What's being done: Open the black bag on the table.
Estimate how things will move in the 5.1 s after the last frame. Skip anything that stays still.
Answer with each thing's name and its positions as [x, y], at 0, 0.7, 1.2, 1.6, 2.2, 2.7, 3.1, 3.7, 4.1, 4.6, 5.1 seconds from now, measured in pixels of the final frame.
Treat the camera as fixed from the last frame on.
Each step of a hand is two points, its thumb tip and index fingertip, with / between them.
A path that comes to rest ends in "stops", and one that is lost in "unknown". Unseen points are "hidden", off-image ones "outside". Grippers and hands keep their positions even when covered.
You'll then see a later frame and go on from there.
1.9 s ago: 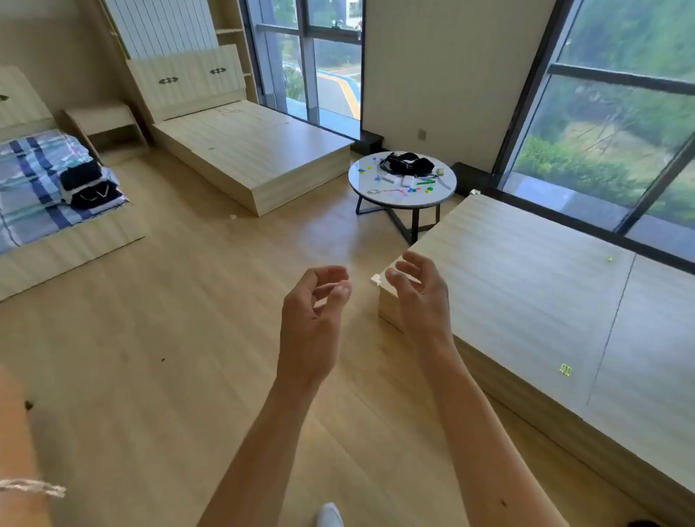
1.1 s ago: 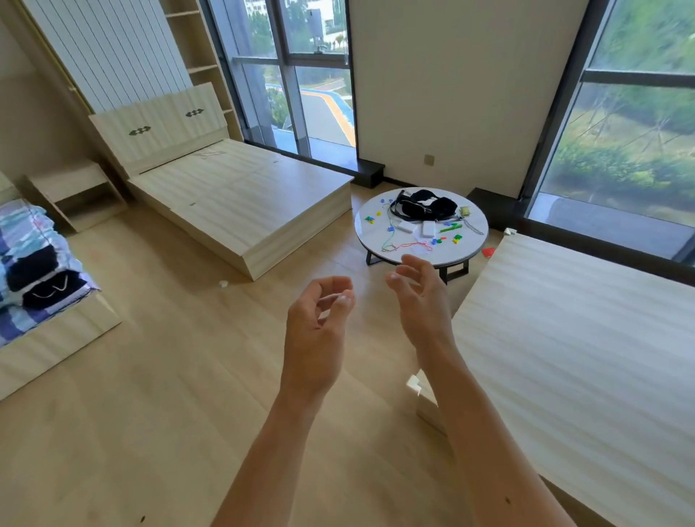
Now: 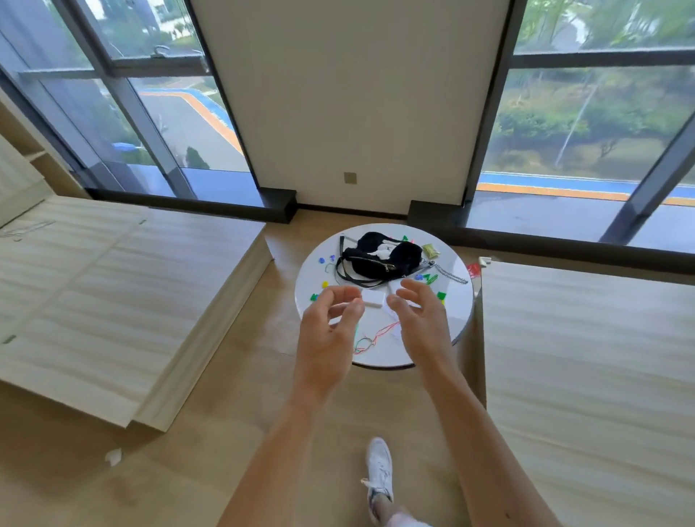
left hand: [358, 302]/[365, 294] [354, 194]/[357, 190] [369, 212]/[372, 214] [380, 251]/[380, 254] [390, 272]/[385, 268] [383, 265]/[385, 263] [380, 256]/[382, 256] [346, 251]/[347, 253] [347, 254]/[345, 256] [371, 262]/[373, 253] [364, 257]/[367, 254]
right hand: [393, 293]/[401, 278] [366, 205]/[372, 204] [379, 218]/[385, 217] [388, 261]/[392, 254] [396, 273]/[393, 266] [397, 267]/[395, 266] [388, 265]/[389, 263] [394, 264]/[394, 263] [391, 265]/[392, 263] [378, 274]/[375, 264] [377, 277]/[376, 275]

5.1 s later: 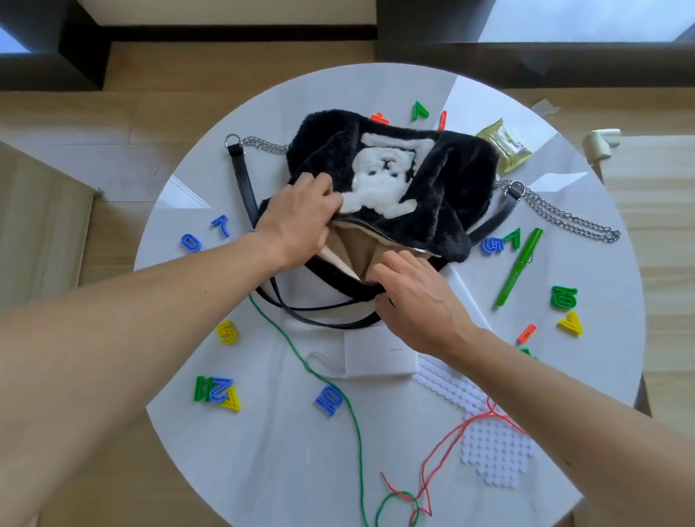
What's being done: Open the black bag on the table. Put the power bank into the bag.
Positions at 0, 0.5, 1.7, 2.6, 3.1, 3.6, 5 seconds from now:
black plush bag: [382, 198] [393, 191] [388, 201] [386, 187] [377, 185] [377, 183] [385, 190]
long white power bank: [465, 302] [465, 302] [450, 304] [388, 220] [364, 214] [361, 191] [386, 192]
white power bank with loop cord: [380, 352] [380, 352] [380, 352] [380, 352] [380, 352] [380, 352] [411, 292]
left hand: [322, 222]/[328, 204] [370, 134]/[384, 134] [346, 213]/[359, 171] [345, 205]/[365, 152] [330, 206]/[374, 145] [319, 203]/[355, 146] [320, 221]/[343, 169]
right hand: [387, 295]/[380, 287] [397, 224]/[398, 218] [426, 336]/[466, 310] [390, 191]/[369, 216] [366, 226]/[351, 175] [382, 201]/[374, 169] [400, 327]/[413, 283]

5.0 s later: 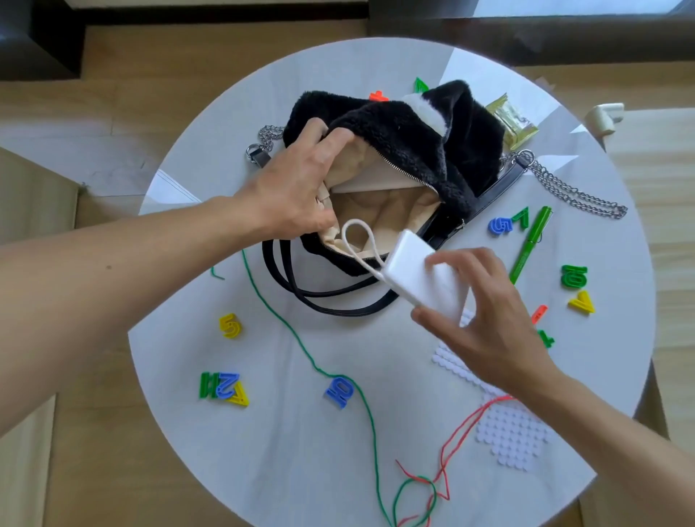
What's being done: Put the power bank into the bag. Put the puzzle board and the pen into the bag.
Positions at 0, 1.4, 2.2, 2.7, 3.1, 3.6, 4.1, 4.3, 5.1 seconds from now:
white power bank with loop cord: [424, 276] [364, 206] [364, 206] [364, 206] [364, 206] [364, 206] [364, 206] [364, 206] hidden
large white dotted puzzle board: [462, 364] [462, 364] [462, 364] [480, 349] [477, 347] [519, 302] [613, 290] [581, 310] [408, 238]
small white dotted puzzle board: [513, 432] [513, 432] [513, 432] [513, 432] [513, 432] [529, 416] [530, 364] [505, 314] [402, 243]
red cord: [462, 435] [462, 435] [462, 435] [484, 414] [511, 445] [470, 435] stops
left hand: [325, 206]/[348, 149] [323, 213]/[357, 152] [393, 241]/[389, 194] [458, 418]/[460, 394] [472, 483]/[485, 476] [512, 419]/[491, 366] [513, 370]/[506, 377] [496, 324]/[496, 324] [329, 192]/[344, 159]
right hand: [415, 313]/[427, 266] [414, 238]/[405, 189] [524, 340]/[538, 309] [473, 366]/[494, 315] [464, 362]/[483, 314] [497, 288]/[524, 282] [615, 277]/[619, 277] [581, 293]/[543, 277] [415, 248]/[427, 221]

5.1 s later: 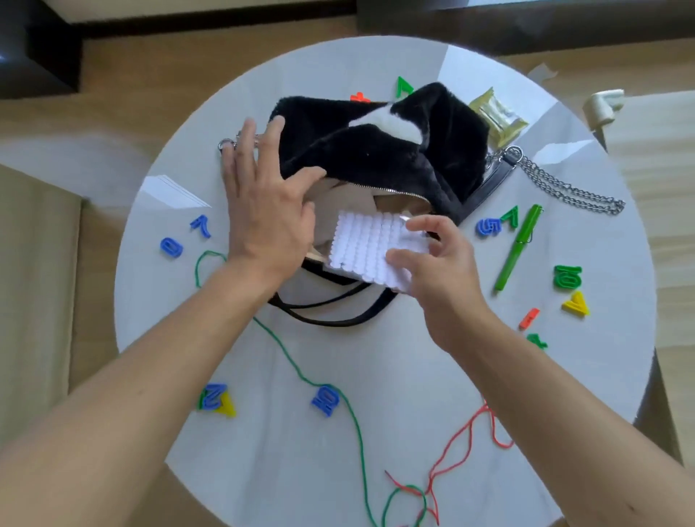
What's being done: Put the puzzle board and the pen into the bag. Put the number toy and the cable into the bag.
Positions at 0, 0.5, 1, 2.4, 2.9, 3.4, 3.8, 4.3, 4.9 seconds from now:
black plush bag: [375, 168] [365, 173] [369, 173] [369, 183] [367, 176] [366, 177] [376, 177] stops
large white dotted puzzle board: [377, 249] [333, 198] [333, 182] [336, 215] stops
small white dotted puzzle board: [377, 251] [332, 200] hidden [346, 213] hidden hidden hidden hidden hidden
green pen: [518, 248] [518, 248] [518, 248] [521, 209] [322, 196] [325, 228] [350, 244] stops
blue toy number 7: [201, 226] [201, 226] [201, 226] [201, 226] [201, 226] [201, 226] [201, 226] [201, 226] [179, 282]
left hand: [301, 201]/[316, 167] [269, 163]/[312, 123] [299, 159]/[330, 144] [284, 206]/[306, 185] [290, 200]/[284, 174] [269, 225]/[289, 177] [284, 234]/[298, 205] [180, 278]/[177, 235] [174, 284]/[180, 274]
right hand: [391, 256]/[402, 228] [342, 209]/[355, 203] [336, 231]/[329, 205] [512, 213]/[554, 175] [343, 213]/[326, 190] [350, 234]/[341, 206] [397, 253]/[387, 237] [249, 443]/[234, 406] [212, 347]/[208, 332]

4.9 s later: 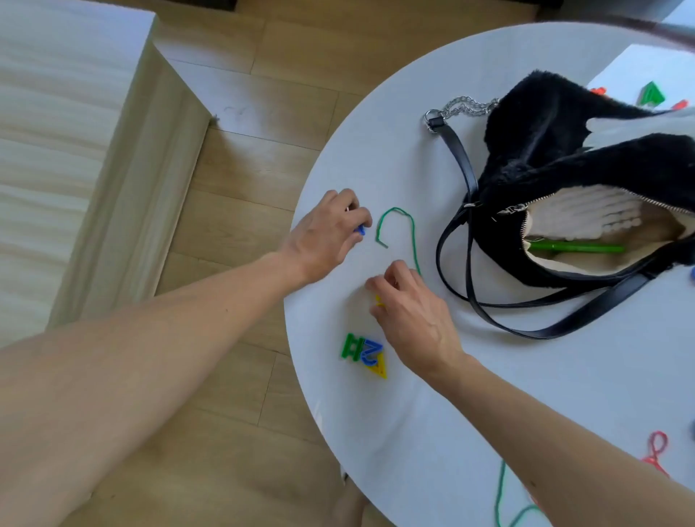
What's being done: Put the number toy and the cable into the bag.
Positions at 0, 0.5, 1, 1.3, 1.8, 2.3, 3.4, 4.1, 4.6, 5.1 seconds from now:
green cord: [415, 250] [415, 250] [415, 250] [415, 250] [415, 250] [415, 250] [487, 365] [630, 385] [664, 390] outside
blue toy number 7: [358, 229] [370, 335] hidden hidden hidden hidden hidden hidden hidden hidden
yellow toy number 5: [378, 300] [404, 368] [396, 362] [405, 353] [429, 351] [443, 366] hidden hidden hidden hidden
bunch of green, blue and yellow toy numbers: [365, 353] [373, 359] [376, 348] [378, 329] [422, 354] [427, 367] [543, 390] outside [665, 405] [660, 376]
blue toy number 10: [485, 394] [485, 394] [485, 394] [485, 394] [480, 397] [476, 400] [559, 410] [682, 484] [616, 465] [650, 378]
left hand: [359, 229]/[364, 221] [382, 379]/[374, 340] [374, 336]/[373, 339] [389, 332]/[375, 327] [415, 308]/[448, 328] [437, 337]/[456, 351] [565, 351]/[577, 396] outside outside/[677, 485] outside
right hand: [379, 304]/[376, 287] [393, 375]/[395, 339] [386, 364]/[395, 353] [401, 356]/[407, 344] [427, 358]/[419, 330] [483, 422]/[484, 391] [545, 420]/[599, 394] outside outside outside

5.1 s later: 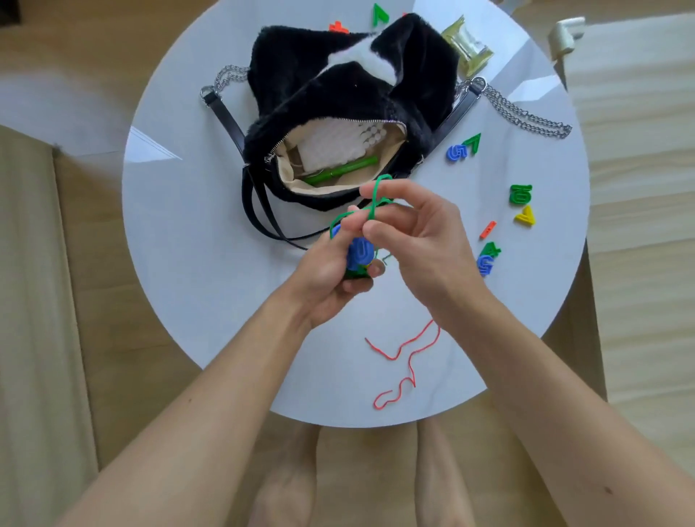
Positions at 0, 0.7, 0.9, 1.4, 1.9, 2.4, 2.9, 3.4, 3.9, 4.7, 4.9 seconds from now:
black plush bag: [350, 112] [350, 112] [350, 112] [350, 112] [348, 105] [327, 123] stops
green cord: [372, 206] [361, 232] [362, 223] [344, 120] [335, 123] [346, 136] stops
red cord: [410, 353] [410, 353] [410, 353] [410, 353] [410, 353] [410, 353] [410, 353] [462, 352] [537, 310] [513, 225] [509, 209]
bunch of green, blue and yellow toy numbers: [350, 250] [364, 265] [354, 252] [334, 126] [348, 152] [337, 164] stops
blue toy number 10: [361, 252] [367, 265] [366, 269] [349, 140] [341, 157] [335, 171] stops
left hand: [371, 213]/[384, 230] [365, 222]/[400, 232] [369, 212]/[384, 236] [341, 99]/[344, 124] [336, 151]/[334, 139] [327, 134]/[332, 131] [405, 410]/[394, 344] [389, 370]/[396, 372] [455, 287]/[470, 286] [510, 270]/[487, 230] [507, 262]/[488, 224]
right hand: [374, 230]/[359, 204] [376, 281]/[382, 234] [387, 272]/[372, 242] [355, 162]/[334, 144] [385, 162]/[363, 151] [394, 185]/[382, 158] [443, 349]/[451, 293] [468, 336]/[462, 337] [472, 302]/[464, 293] [534, 211]/[516, 195] [531, 219]/[518, 199]

